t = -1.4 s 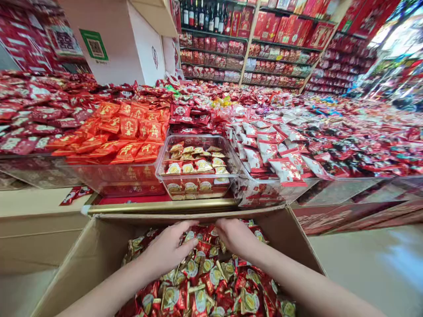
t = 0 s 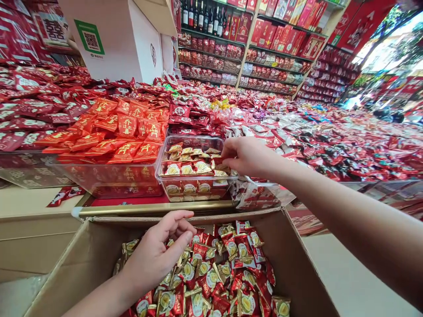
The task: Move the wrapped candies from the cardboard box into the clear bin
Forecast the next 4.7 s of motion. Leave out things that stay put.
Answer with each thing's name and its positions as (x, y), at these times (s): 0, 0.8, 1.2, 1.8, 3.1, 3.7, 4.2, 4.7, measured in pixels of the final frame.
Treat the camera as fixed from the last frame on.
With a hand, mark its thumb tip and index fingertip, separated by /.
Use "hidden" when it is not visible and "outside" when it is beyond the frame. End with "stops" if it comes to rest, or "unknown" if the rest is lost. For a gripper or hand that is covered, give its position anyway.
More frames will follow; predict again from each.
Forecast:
left hand: (189, 232)/(193, 217) (194, 240)/(201, 228) (197, 205)/(210, 199) (211, 172)/(214, 174) (249, 178)/(225, 180) (249, 181)/(225, 182) (246, 184)/(226, 183) (241, 174)/(227, 173)
right hand: (229, 160)/(224, 160) (230, 173)/(221, 178) unknown

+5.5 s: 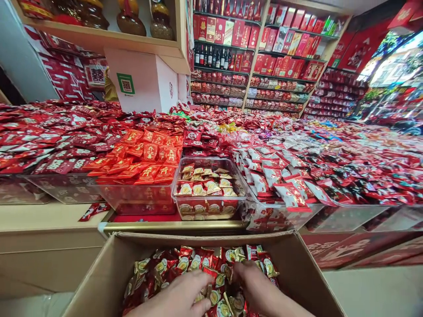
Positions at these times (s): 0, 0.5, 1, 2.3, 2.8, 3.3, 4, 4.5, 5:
red and gold wrapped candy: hidden (216, 254) (220, 253) (192, 173) (187, 182) hidden hidden hidden hidden
red and gold wrapped candy: hidden hidden hidden hidden hidden hidden (208, 273) (215, 258) (208, 261)
left hand: (209, 308)/(217, 284) (225, 278)/(220, 245) (222, 260)/(220, 266) unknown
right hand: (248, 292)/(236, 283) (223, 281)/(223, 247) (221, 265)/(220, 272) (189, 181)/(193, 178) (189, 188)/(189, 184) (211, 284)/(204, 284) (210, 268)/(216, 273) (216, 258)/(219, 264) (217, 282)/(211, 278)

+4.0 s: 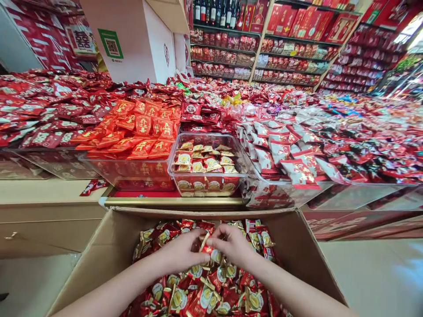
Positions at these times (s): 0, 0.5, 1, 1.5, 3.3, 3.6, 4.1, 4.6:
red and gold wrapped candy: (206, 244) (211, 231) (205, 234) (209, 237) hidden hidden hidden hidden
red and gold wrapped candy: hidden hidden hidden hidden hidden (209, 242) (216, 236) (212, 225)
left hand: (209, 257)/(210, 237) (212, 237)/(217, 239) (211, 232)/(211, 227) (210, 235)/(206, 210) (187, 280)/(196, 268) (199, 255)/(205, 238) (216, 239)/(214, 248) (206, 227)/(210, 238)
right hand: (207, 240)/(213, 244) (213, 232)/(216, 237) (212, 253)/(207, 249) (217, 237)/(221, 236) (224, 268)/(213, 258) (218, 256)/(215, 255) (216, 225)/(214, 231) (219, 217)/(217, 224)

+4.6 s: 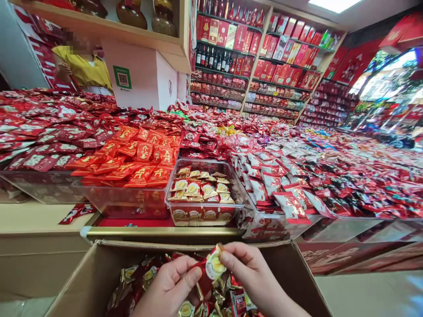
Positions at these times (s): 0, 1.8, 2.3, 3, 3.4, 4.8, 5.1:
red and gold wrapped candy: hidden hidden hidden (204, 277) (205, 272) (215, 179) hidden
right hand: (220, 255)/(217, 264) (201, 227)/(202, 231) unknown

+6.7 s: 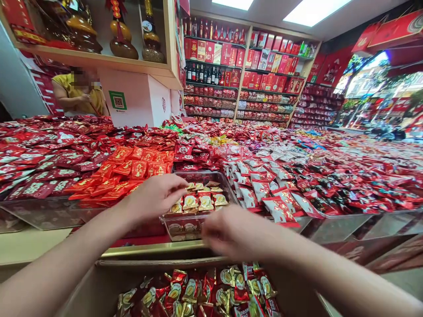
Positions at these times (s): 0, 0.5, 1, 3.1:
red and gold wrapped candy: hidden hidden (207, 301) (199, 187)

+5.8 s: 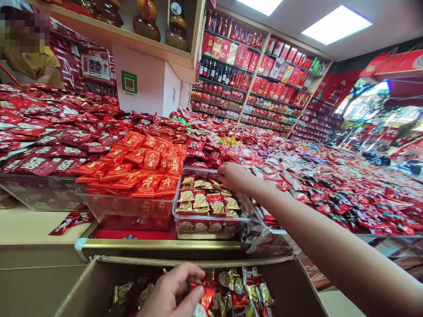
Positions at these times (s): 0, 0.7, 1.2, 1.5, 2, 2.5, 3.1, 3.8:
red and gold wrapped candy: (203, 299) (199, 276) (223, 180) (221, 185) hidden hidden hidden hidden
red and gold wrapped candy: hidden hidden hidden hidden hidden hidden (226, 307) (221, 298)
left hand: (203, 287)/(205, 282) (199, 260)/(191, 257) (197, 269)/(199, 262) (200, 278)/(204, 275) (200, 281)/(205, 280) outside (219, 316)/(223, 298) (221, 295)/(218, 293)
right hand: (221, 179)/(219, 180) outside/(202, 285) (228, 176)/(227, 179) (226, 186)/(226, 189) (223, 185)/(224, 187) outside outside/(224, 305) outside/(218, 305)

